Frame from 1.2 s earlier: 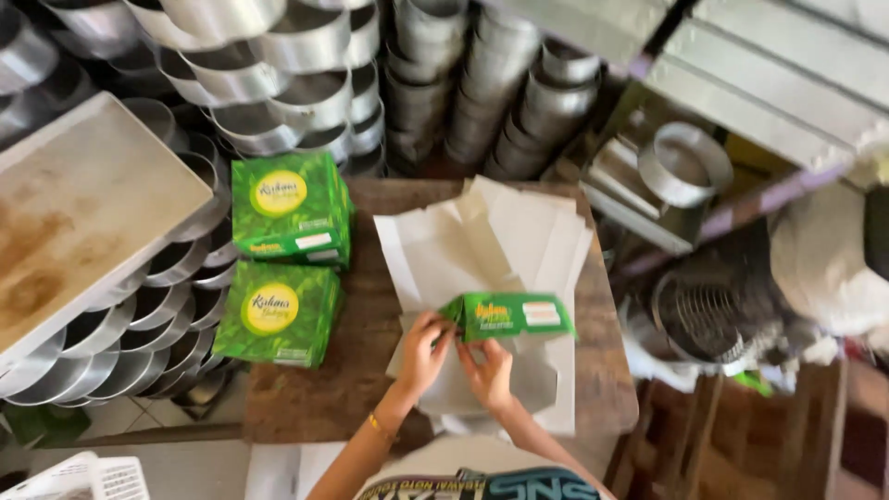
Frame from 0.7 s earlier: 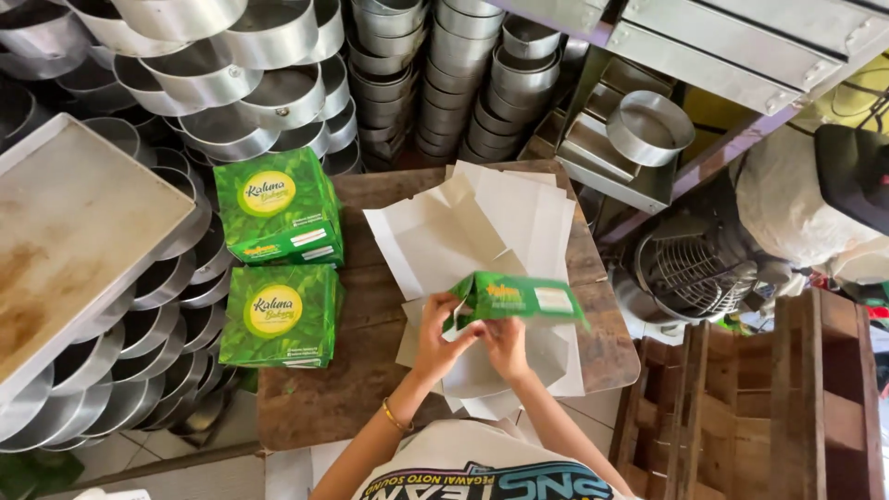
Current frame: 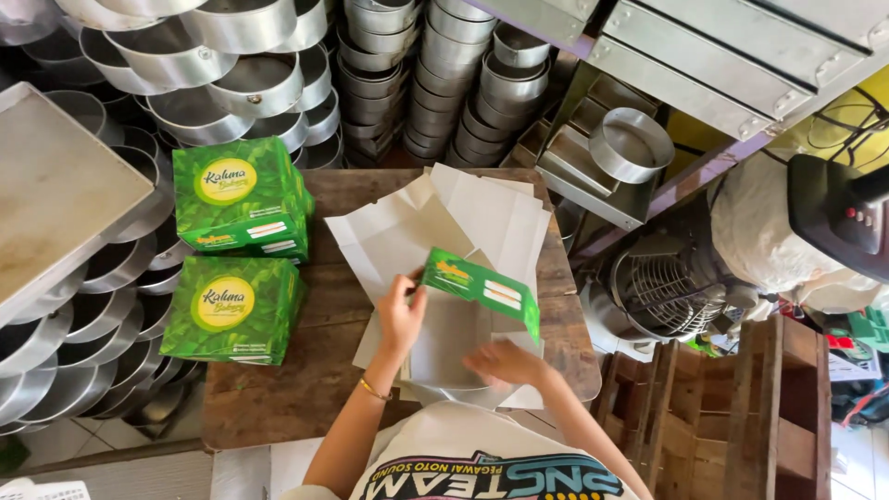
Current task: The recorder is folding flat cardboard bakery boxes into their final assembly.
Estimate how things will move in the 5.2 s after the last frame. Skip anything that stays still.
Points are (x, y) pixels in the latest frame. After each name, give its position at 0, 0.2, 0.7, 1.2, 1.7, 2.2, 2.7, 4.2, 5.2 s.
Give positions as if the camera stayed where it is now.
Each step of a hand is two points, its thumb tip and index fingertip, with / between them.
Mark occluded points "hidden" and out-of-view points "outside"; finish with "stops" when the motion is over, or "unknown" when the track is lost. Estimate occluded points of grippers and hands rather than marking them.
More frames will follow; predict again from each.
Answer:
green cardboard bakery box: (464, 317) (455, 314) (436, 291) (448, 294) (459, 309) (429, 314) (436, 296) (443, 329) (441, 327)
left hand: (424, 286)/(412, 289) (410, 280)/(398, 285) (472, 305)/(463, 287) (487, 315)/(495, 299) (511, 317)/(508, 303) (481, 311)/(473, 291) (427, 330)/(424, 309) (401, 307)/(400, 305) (415, 337)/(410, 340)
right hand: (475, 362)/(475, 358) (494, 346)/(527, 302) (494, 317)/(495, 297) (508, 309)/(514, 302) (525, 313)/(525, 308) (500, 309)/(495, 304) (485, 295)/(495, 282) (504, 333)/(488, 300) (479, 347)/(480, 347)

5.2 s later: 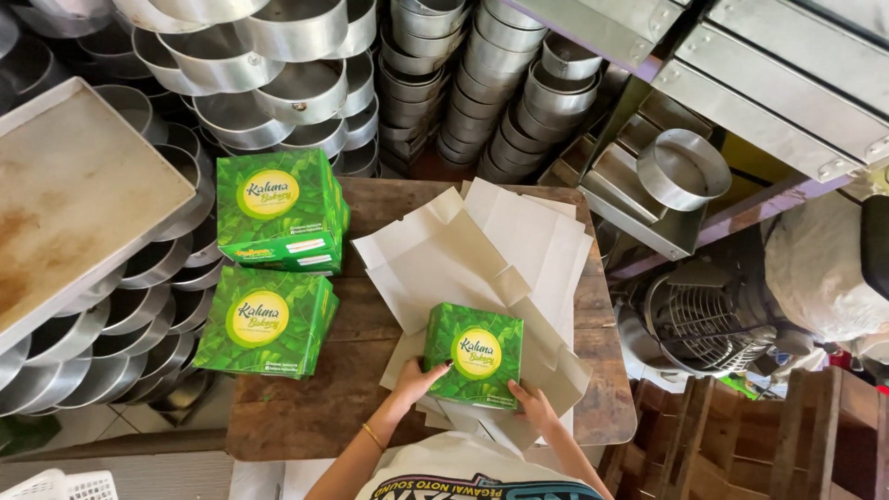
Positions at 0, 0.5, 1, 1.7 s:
green cardboard bakery box: (474, 356) (473, 354) (472, 350) (297, 291)
left hand: (447, 366)/(441, 365) (445, 365)/(439, 363) (444, 366)/(435, 357) (306, 349)/(271, 327)
right hand: (512, 380)/(512, 378) (511, 380)/(512, 376) (514, 379)/(513, 370) (459, 414)/(463, 371)

